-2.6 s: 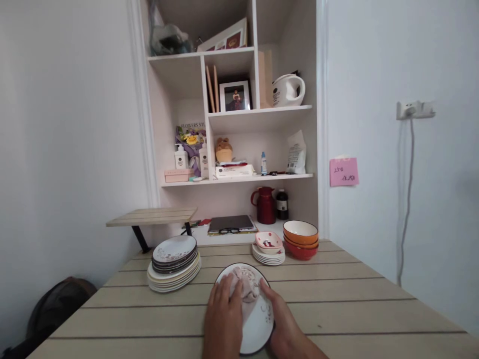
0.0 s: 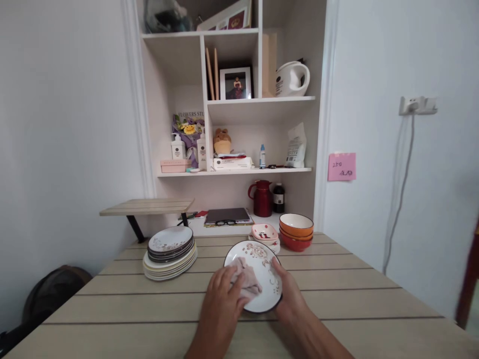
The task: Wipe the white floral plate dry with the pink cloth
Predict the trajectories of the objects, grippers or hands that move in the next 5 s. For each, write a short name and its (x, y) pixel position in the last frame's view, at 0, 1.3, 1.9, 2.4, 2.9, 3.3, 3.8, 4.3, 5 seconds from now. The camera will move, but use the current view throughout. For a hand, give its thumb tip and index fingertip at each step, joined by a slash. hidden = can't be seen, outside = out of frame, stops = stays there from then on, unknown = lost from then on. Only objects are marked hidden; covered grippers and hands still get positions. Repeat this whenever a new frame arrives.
white floral plate with dark rim: (253, 276) (237, 294) (252, 277) (242, 288) (249, 280) (252, 273) (242, 288) (233, 296) (253, 271)
pink cloth: (245, 279) (254, 296) (236, 275) (251, 288) (225, 271) (244, 281) (223, 271) (233, 276) (234, 275)
left hand: (239, 295)/(245, 277) (251, 300)/(266, 286) (230, 283)/(237, 269) (245, 292)/(257, 280) (221, 277)/(228, 266) (237, 291)/(247, 277) (216, 276)/(225, 264) (234, 285)/(238, 263) (232, 283)/(244, 276)
right hand: (268, 257)/(253, 258) (253, 266)/(238, 273) (267, 258)/(252, 259) (257, 262)/(246, 262) (263, 259)/(249, 262) (270, 257)/(255, 255) (257, 263)/(244, 266) (250, 268)/(240, 264) (271, 252)/(254, 252)

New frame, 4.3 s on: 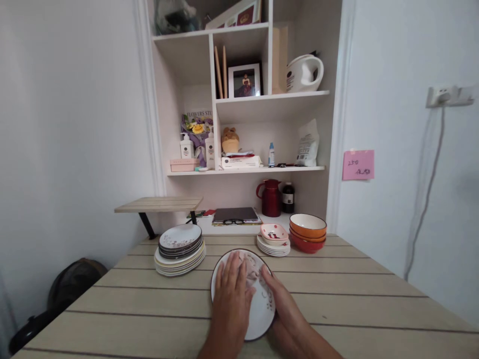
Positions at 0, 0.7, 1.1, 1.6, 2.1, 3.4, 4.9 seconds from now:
white floral plate with dark rim: (243, 294) (263, 270) (253, 284) (245, 291) (263, 270) (261, 273) (234, 310)
pink cloth: (243, 274) (243, 273) (231, 271) (242, 270) (247, 278) (237, 274) (239, 277)
left hand: (244, 283)/(248, 261) (242, 281)/(254, 275) (227, 277)/(232, 272) (253, 293)/(256, 266) (266, 302)/(268, 307) (255, 304)/(254, 274) (235, 282)/(238, 266)
right hand: (261, 266)/(250, 262) (282, 252)/(265, 251) (269, 262)/(260, 258) (263, 265)/(254, 261) (283, 251)/(269, 250) (278, 257)/(272, 250) (249, 280)/(241, 268)

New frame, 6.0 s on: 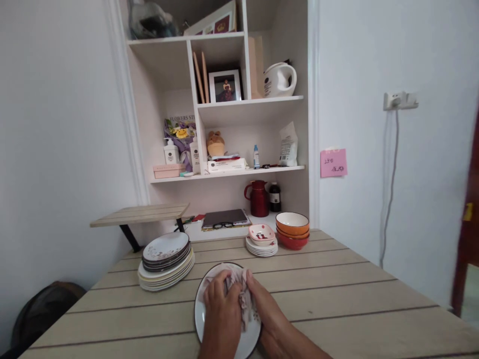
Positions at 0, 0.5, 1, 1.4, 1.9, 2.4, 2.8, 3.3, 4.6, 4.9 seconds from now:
white floral plate with dark rim: (228, 310) (245, 282) (249, 281) (233, 304) (252, 276) (236, 302) (251, 280) (253, 277) (239, 300) (251, 278)
pink cloth: (234, 294) (240, 294) (235, 290) (236, 288) (239, 289) (240, 285) (247, 285) (242, 283) (233, 278) (244, 288)
left hand: (229, 296)/(240, 287) (250, 305)/(260, 298) (247, 302)/(248, 286) (240, 294)/(249, 275) (250, 303)/(254, 283) (240, 300)/(237, 269) (240, 303)/(246, 274) (212, 279)/(212, 272) (230, 291)/(234, 274) (241, 302)/(250, 286)
right hand: (246, 271)/(231, 276) (264, 254)/(245, 259) (266, 253)/(248, 255) (249, 267)/(236, 271) (270, 253)/(254, 253) (250, 269)/(239, 269) (266, 257)/(250, 260) (268, 255)/(255, 258) (253, 265)/(241, 267) (267, 253)/(253, 253)

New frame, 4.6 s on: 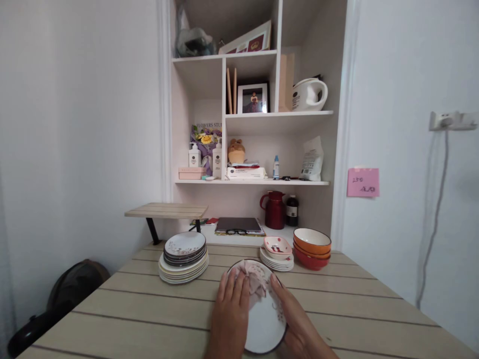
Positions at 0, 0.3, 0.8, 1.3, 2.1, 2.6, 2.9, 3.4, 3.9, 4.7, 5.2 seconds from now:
white floral plate with dark rim: (254, 306) (267, 287) (247, 315) (265, 289) (267, 289) (249, 310) (261, 295) (267, 285) (252, 302) (259, 295) (251, 303)
pink cloth: (249, 283) (260, 296) (246, 285) (274, 307) (262, 307) (249, 289) (247, 295) (250, 290) (255, 312) (238, 275) (264, 305)
left hand: (246, 296)/(251, 280) (256, 308)/(266, 295) (246, 296)/(252, 282) (279, 341)/(283, 307) (277, 341)/(275, 298) (250, 301)/(255, 276) (248, 297)/(248, 278) (254, 305)/(263, 286) (264, 321)/(280, 306) (241, 295)/(252, 283) (272, 332)/(283, 309)
right hand: (271, 274)/(257, 274) (286, 265)/(270, 263) (262, 281)/(248, 279) (281, 269)/(262, 275) (283, 269)/(269, 267) (265, 281)/(253, 280) (277, 272)/(261, 272) (286, 267)/(268, 266) (272, 278)/(261, 274) (276, 271)/(260, 273) (270, 274)/(259, 276)

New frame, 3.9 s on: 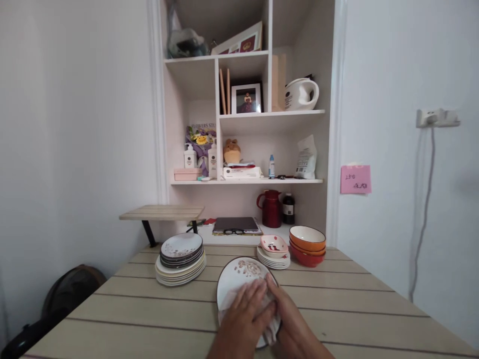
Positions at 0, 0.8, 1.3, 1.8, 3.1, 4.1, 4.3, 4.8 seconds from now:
white floral plate with dark rim: (249, 301) (255, 294) (247, 302) (253, 294) (266, 281) (242, 309) (244, 310) (241, 305)
pink cloth: (251, 311) (234, 275) (260, 304) (245, 280) (256, 299) (226, 291) (230, 291) (231, 285)
left hand: (260, 319)/(276, 304) (237, 295)/(248, 283) (268, 330)/(278, 306) (240, 294)/(248, 272) (255, 305)/(260, 292) (244, 298)/(255, 276) (241, 297)/(256, 277) (243, 296)/(247, 273)
right hand: (267, 276)/(257, 273) (272, 270)/(255, 272) (265, 273)/(255, 275) (270, 268)/(257, 267) (285, 264)/(271, 262) (259, 280)/(248, 275) (259, 278)/(248, 275) (260, 277)/(250, 271)

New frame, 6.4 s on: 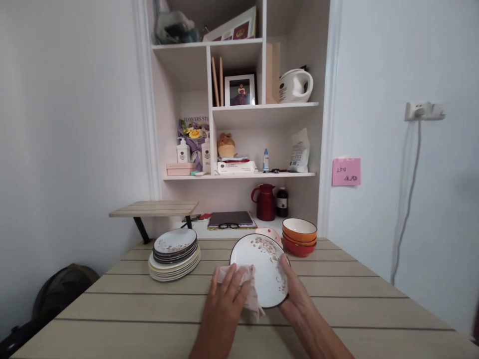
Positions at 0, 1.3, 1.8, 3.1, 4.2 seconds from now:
white floral plate with dark rim: (260, 271) (241, 300) (251, 287) (243, 292) (243, 291)
pink cloth: (239, 286) (201, 308) (224, 283) (215, 284) (243, 268)
left hand: (241, 294)/(254, 282) (226, 283)/(228, 263) (200, 273)/(194, 262) (221, 284)/(232, 272) (256, 279)/(265, 277)
right hand: (279, 253)/(262, 252) (254, 271)/(240, 272) (265, 265)/(249, 270) (258, 268)/(248, 268) (262, 261)/(248, 266)

